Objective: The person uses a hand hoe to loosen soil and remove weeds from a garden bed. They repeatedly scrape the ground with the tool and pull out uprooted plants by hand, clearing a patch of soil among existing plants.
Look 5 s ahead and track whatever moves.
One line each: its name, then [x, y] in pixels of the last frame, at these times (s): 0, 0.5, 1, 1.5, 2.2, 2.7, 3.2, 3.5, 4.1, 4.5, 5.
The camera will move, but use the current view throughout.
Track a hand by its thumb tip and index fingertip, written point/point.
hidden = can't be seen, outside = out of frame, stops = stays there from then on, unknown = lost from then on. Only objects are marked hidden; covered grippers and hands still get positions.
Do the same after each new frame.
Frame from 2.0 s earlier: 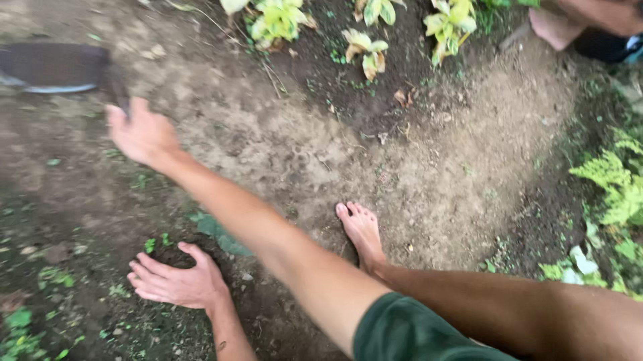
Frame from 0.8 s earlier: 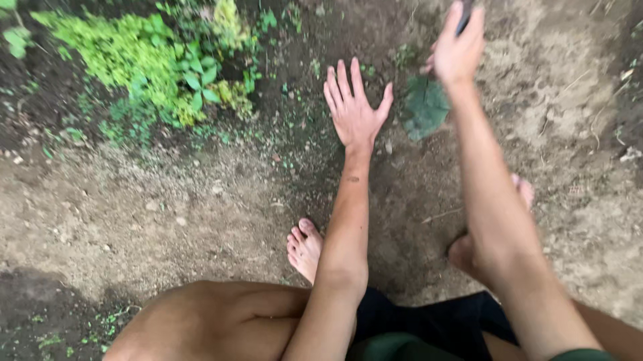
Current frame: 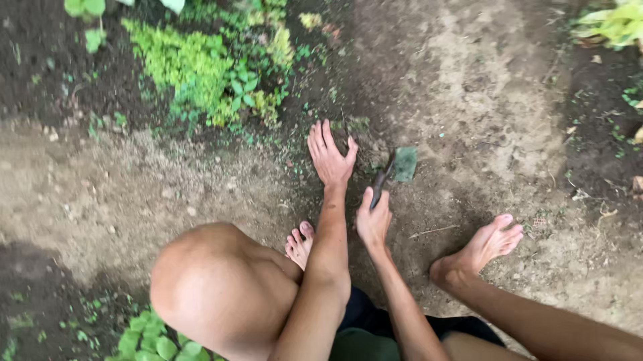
hand hoe with curved metal blade: [386, 168] [366, 78] [406, 6] outside [364, 80] outside outside [392, 100] outside [404, 50] outside
left hand: [352, 134]/[325, 114] [347, 128]/[313, 112] [349, 131]/[317, 115] [349, 138]/[321, 121] [346, 131]/[308, 119] [353, 138]/[321, 121] [352, 138]/[322, 121] [354, 134]/[321, 117] [356, 135]/[319, 119] [355, 136]/[319, 119] [350, 145]/[318, 128]
right hand: [368, 186]/[370, 195] [363, 106]/[371, 114] [401, 22]/[396, 42] outside [370, 116]/[379, 123] outside/[425, 12] [415, 18]/[425, 28] [404, 127]/[408, 139] [372, 28]/[383, 38] [422, 75]/[426, 94] outside

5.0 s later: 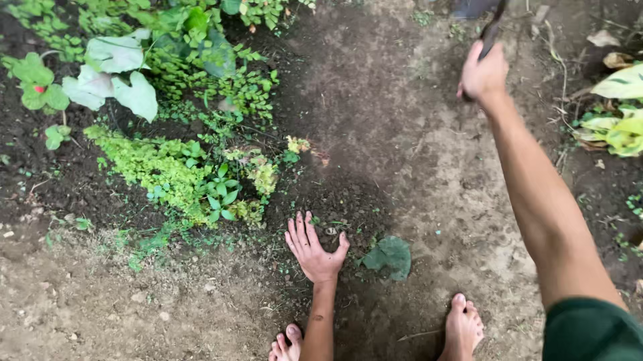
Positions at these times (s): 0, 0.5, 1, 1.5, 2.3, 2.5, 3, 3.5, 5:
hand hoe with curved metal blade: [490, 15] [427, 167] [456, 13] [413, 164] [438, 137] [398, 184] [404, 189] [371, 253] [336, 215]
left hand: [341, 230]/[307, 212] [340, 223]/[307, 207] [339, 231]/[307, 213] [337, 222]/[306, 207] [336, 221]/[306, 206] [340, 216]/[308, 203] [353, 221]/[314, 201] [339, 226]/[295, 212] [286, 215]/[252, 208]
right hand: [473, 25]/[480, 44] [441, 203]/[442, 214] outside/[448, 9] [431, 203]/[436, 203] [438, 177]/[444, 186] [397, 228]/[399, 235] [395, 229]/[401, 233] [358, 280]/[364, 283] [354, 243]/[368, 241]

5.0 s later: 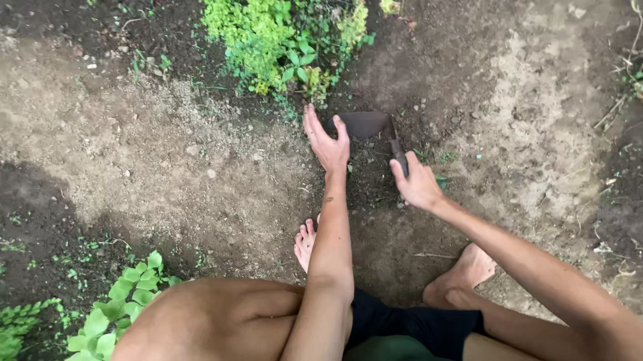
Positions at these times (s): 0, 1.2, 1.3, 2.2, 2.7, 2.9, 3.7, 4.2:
hand hoe with curved metal blade: [382, 128] [369, 77] [375, 104] [476, 136] [625, 221] [588, 258] [579, 271] [585, 272]
left hand: [338, 114]/[309, 99] [331, 110]/[291, 101] [331, 109]/[294, 100] [419, 210]/[414, 163] [412, 91]/[427, 60] [418, 136]/[424, 132] [406, 121]/[411, 100] [401, 119]/[392, 79]
right hand: [394, 157]/[405, 161] [374, 117]/[388, 113] [390, 142]/[402, 140] [513, 182]/[531, 184] [601, 265]/[590, 274] [573, 284]/[554, 288] [559, 292]/[542, 292] [561, 294]/[547, 294]

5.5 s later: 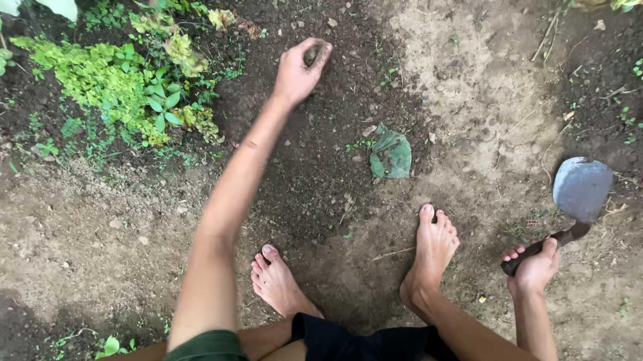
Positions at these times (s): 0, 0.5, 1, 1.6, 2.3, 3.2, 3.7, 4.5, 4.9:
left hand: [334, 51]/[333, 52] [339, 85]/[316, 52] [310, 64]/[317, 43] [396, 129]/[389, 120] [291, 23]/outside [355, 93]/[372, 58] unknown
right hand: [552, 240]/[540, 244] [554, 241]/[539, 244] [555, 243]/[541, 247] [555, 244]/[539, 249] [553, 242]/[542, 243] [554, 246]/[545, 250] [556, 248]/[542, 255] [559, 235]/[548, 234] [550, 236]/[539, 238]

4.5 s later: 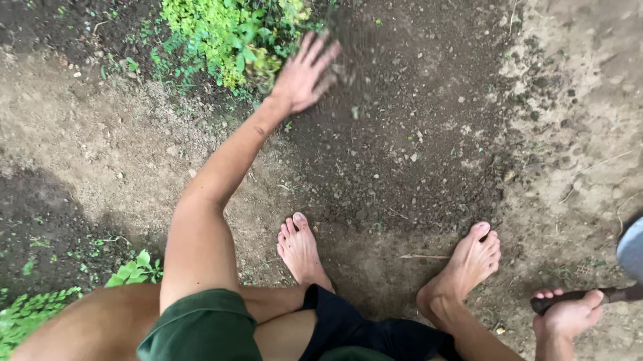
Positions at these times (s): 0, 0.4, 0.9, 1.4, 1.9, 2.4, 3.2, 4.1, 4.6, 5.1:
hand hoe with curved metal blade: [628, 276] [638, 272] [600, 270] [577, 328] outside outside [619, 327] [620, 340] outside outside
left hand: [334, 96]/[347, 61] [399, 92]/[392, 35] [424, 242]/[463, 224] [466, 140]/[498, 131] [588, 250]/[639, 230] outside [625, 297]/outside [611, 302]/outside [534, 332]/[586, 323] [539, 333]/[591, 320]
right hand: [603, 293]/[590, 289] [594, 290]/[579, 289] [564, 298]/[546, 297] [537, 338]/[522, 334] outside [602, 329]/[583, 317] [581, 343]/[561, 335] [575, 341]/[557, 338] outside outside

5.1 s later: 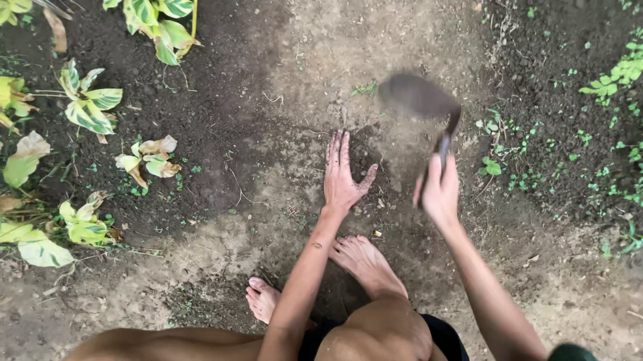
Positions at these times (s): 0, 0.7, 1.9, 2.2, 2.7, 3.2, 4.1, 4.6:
hand hoe with curved metal blade: [437, 106] [488, 139] [471, 222] [511, 162] [515, 255] [485, 261] [511, 302] outside
left hand: [376, 166]/[342, 132] [407, 183]/[386, 142] [440, 213]/[422, 164] [431, 226]/[412, 175] [450, 258]/[446, 198] [453, 261]/[458, 193] [460, 232]/[451, 196] [507, 241]/[503, 201]
right hand: [432, 156]/[425, 164] [482, 191]/[480, 203] [457, 265]/[464, 265] [484, 213]/[480, 217] [488, 295]/[481, 298] [462, 293]/[455, 298] [508, 330]/[487, 326] outside

